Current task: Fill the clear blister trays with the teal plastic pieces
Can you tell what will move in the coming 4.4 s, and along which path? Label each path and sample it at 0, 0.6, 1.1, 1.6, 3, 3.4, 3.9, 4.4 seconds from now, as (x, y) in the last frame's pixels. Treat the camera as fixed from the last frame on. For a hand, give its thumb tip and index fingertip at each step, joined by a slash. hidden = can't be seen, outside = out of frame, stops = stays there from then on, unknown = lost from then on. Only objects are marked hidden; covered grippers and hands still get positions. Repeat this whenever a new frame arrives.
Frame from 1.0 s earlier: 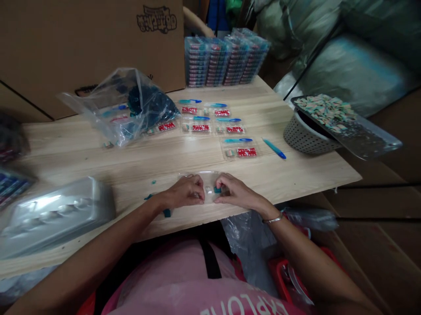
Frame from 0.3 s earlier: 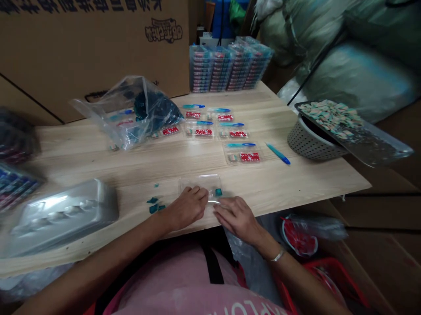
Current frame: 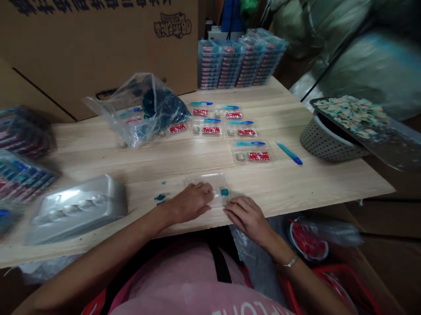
clear blister tray: (207, 190) (207, 188) (208, 188) (206, 189) (203, 155) (193, 160) (193, 160) (176, 166)
clear blister tray: hidden hidden hidden hidden (214, 186) (204, 187) (198, 194) (198, 194)
teal plastic piece: (224, 192) (224, 193) (225, 193) (225, 195) hidden (200, 161) stops
teal plastic piece: hidden hidden hidden hidden (160, 199) (163, 190) (200, 158) (194, 167)
left hand: (208, 205)/(208, 205) (211, 209)/(212, 207) (211, 206)/(213, 208) (212, 206)/(213, 207) (157, 197)/(164, 198) (162, 193)/(169, 192) (190, 181)/(192, 171) (164, 204)/(167, 201)
right hand: (228, 210)/(224, 210) (216, 208)/(217, 194) (220, 205)/(217, 195) (218, 207)/(217, 195) (206, 167)/(208, 175) (197, 199)/(195, 196) (200, 165)/(198, 165) (186, 188)/(187, 190)

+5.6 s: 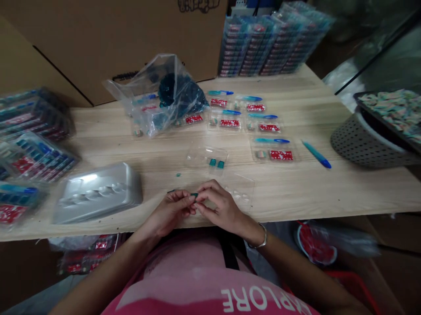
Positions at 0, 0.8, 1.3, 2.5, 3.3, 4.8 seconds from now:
teal plastic piece: (194, 196) (204, 161) (204, 163) (203, 158) stops
teal plastic piece: hidden (178, 196) (181, 195) (189, 195) (191, 162) (197, 157)
teal plastic piece: hidden hidden hidden hidden (169, 196) (192, 188)
left hand: (197, 199)/(192, 203) (170, 198)/(178, 193) (178, 200)/(179, 198) (189, 187)/(190, 198) (171, 197)/(173, 199) (199, 195)/(192, 186)
right hand: (198, 203)/(199, 206) (206, 162)/(204, 164) (201, 167)/(200, 168) (192, 197)/(191, 199) (175, 175)/(177, 178) (292, 223)/(289, 219)

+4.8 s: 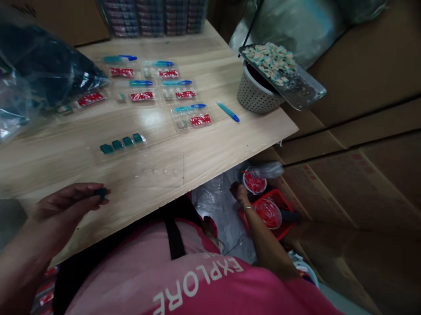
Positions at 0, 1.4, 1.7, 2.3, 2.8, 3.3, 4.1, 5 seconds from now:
clear blister tray: (118, 145) (118, 145) (118, 145) (118, 145) (121, 151) (133, 145) (147, 156) (94, 159)
teal plastic piece: (137, 138) (137, 138) (137, 138) (137, 138) (135, 142) (148, 137) (165, 142) hidden
teal plastic piece: (128, 142) (128, 142) (128, 142) (127, 144) (126, 146) (140, 141) (155, 148) (104, 153)
teal plastic piece: (117, 145) (117, 145) (117, 145) (121, 149) (123, 151) (136, 146) (152, 156) (95, 159)
teal plastic piece: (107, 149) (107, 149) (107, 149) (108, 152) (109, 155) (122, 150) (138, 162) (77, 164)
teal plastic piece: (102, 192) (79, 198) (84, 178) (92, 162) (94, 160) (109, 153) (124, 168) (59, 169)
blister pack with red card: (84, 101) (84, 101) (84, 101) (84, 101) (84, 101) (84, 101) (89, 153) (103, 167)
left hand: (108, 197)/(99, 190) (74, 198)/(74, 198) (77, 176)/(82, 171) (86, 180)/(94, 175) (84, 130)/(84, 124) (87, 133)/(88, 129) (102, 179)/(93, 161) (68, 174)/(47, 164)
right hand: (224, 181)/(222, 178) (81, 201)/(88, 194) (94, 174)/(87, 176) (100, 163)/(94, 163) (134, 155)/(139, 160) (148, 150)/(155, 157) (166, 160)/(161, 166) (94, 146)/(85, 140)

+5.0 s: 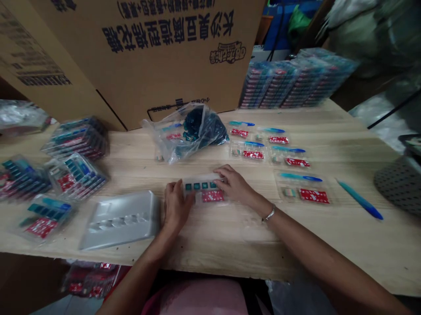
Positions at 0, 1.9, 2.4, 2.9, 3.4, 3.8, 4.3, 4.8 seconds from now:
clear blister tray: (204, 186) (52, 214) (44, 209) stops
clear blister tray: (262, 224) (253, 217) (256, 219) (247, 215) (247, 215) (247, 215) (260, 213) (265, 217)
blister pack with red card: (208, 195) (46, 223) (36, 223) stops
plastic bag of teal pieces: (189, 131) (189, 131) (189, 131) (184, 125) (189, 128) (189, 129) (196, 126) (197, 128)
blister pack with blue pen: hidden hidden hidden hidden (154, 158) (196, 186) (217, 199) (217, 199)
blister pack with pen and red card: (171, 132) (171, 132) (171, 132) (167, 136) (163, 140) (194, 162) (220, 169) (220, 169)
left hand: (191, 192)/(183, 180) (71, 215)/(59, 204) (119, 227)/(121, 209) (140, 172)/(140, 161) (170, 164)/(169, 150) (201, 196)/(200, 175) (188, 128)/(189, 129) (200, 137)/(191, 128)
right hand: (213, 179)/(209, 172) (249, 221)/(243, 204) (243, 214)/(238, 207) (186, 158)/(179, 144) (190, 140)/(193, 130) (196, 137)/(195, 135) (259, 198)/(255, 200) (258, 223)/(254, 211)

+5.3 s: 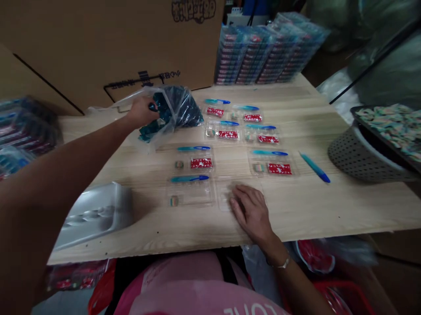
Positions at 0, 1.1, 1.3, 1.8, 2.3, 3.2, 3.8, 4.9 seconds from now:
handful of teal pieces: (153, 107) (171, 205) (174, 209) (172, 210) (177, 202) (179, 201) (170, 212) (170, 212)
teal plastic piece: hidden hidden hidden hidden (182, 212) (206, 201) (222, 194) (222, 194)
teal plastic piece: hidden hidden hidden hidden hidden hidden (209, 222) (213, 231)
left hand: (157, 117)/(158, 113) (172, 211)/(175, 199) (166, 215)/(171, 207) (168, 213)/(171, 215) (173, 210)/(176, 212) (189, 208)/(192, 210) (208, 225)/(207, 219) (216, 233)/(212, 225)
right hand: (232, 201)/(229, 194) (178, 223)/(170, 211) (204, 214)/(195, 206) (182, 209)/(181, 214) (184, 211)/(186, 213) (218, 200)/(214, 200) (209, 224)/(207, 217) (215, 233)/(217, 234)

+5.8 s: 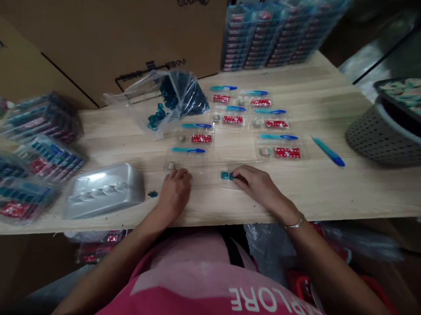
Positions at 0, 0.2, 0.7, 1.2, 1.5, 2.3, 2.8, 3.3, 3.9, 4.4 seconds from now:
teal plastic piece: hidden hidden (205, 188) (215, 209) (210, 210) (214, 203) (222, 201) (241, 178) (237, 181) (231, 182)
left hand: (190, 183)/(195, 183) (181, 181)/(189, 181) (201, 187)/(201, 190) (212, 214)/(217, 211) (211, 202)/(206, 193) (215, 208)/(217, 201) (223, 201)/(222, 198) (226, 200)/(229, 196) (219, 201)/(223, 199) (179, 187)/(181, 185)
right hand: (236, 179)/(232, 180) (235, 183)/(232, 182) (209, 194)/(208, 190) (222, 209)/(217, 211) (219, 210)/(217, 211) (216, 208)/(216, 203) (223, 203)/(224, 199) (242, 178)/(238, 182) (236, 183)/(230, 184) (231, 186)/(225, 181)

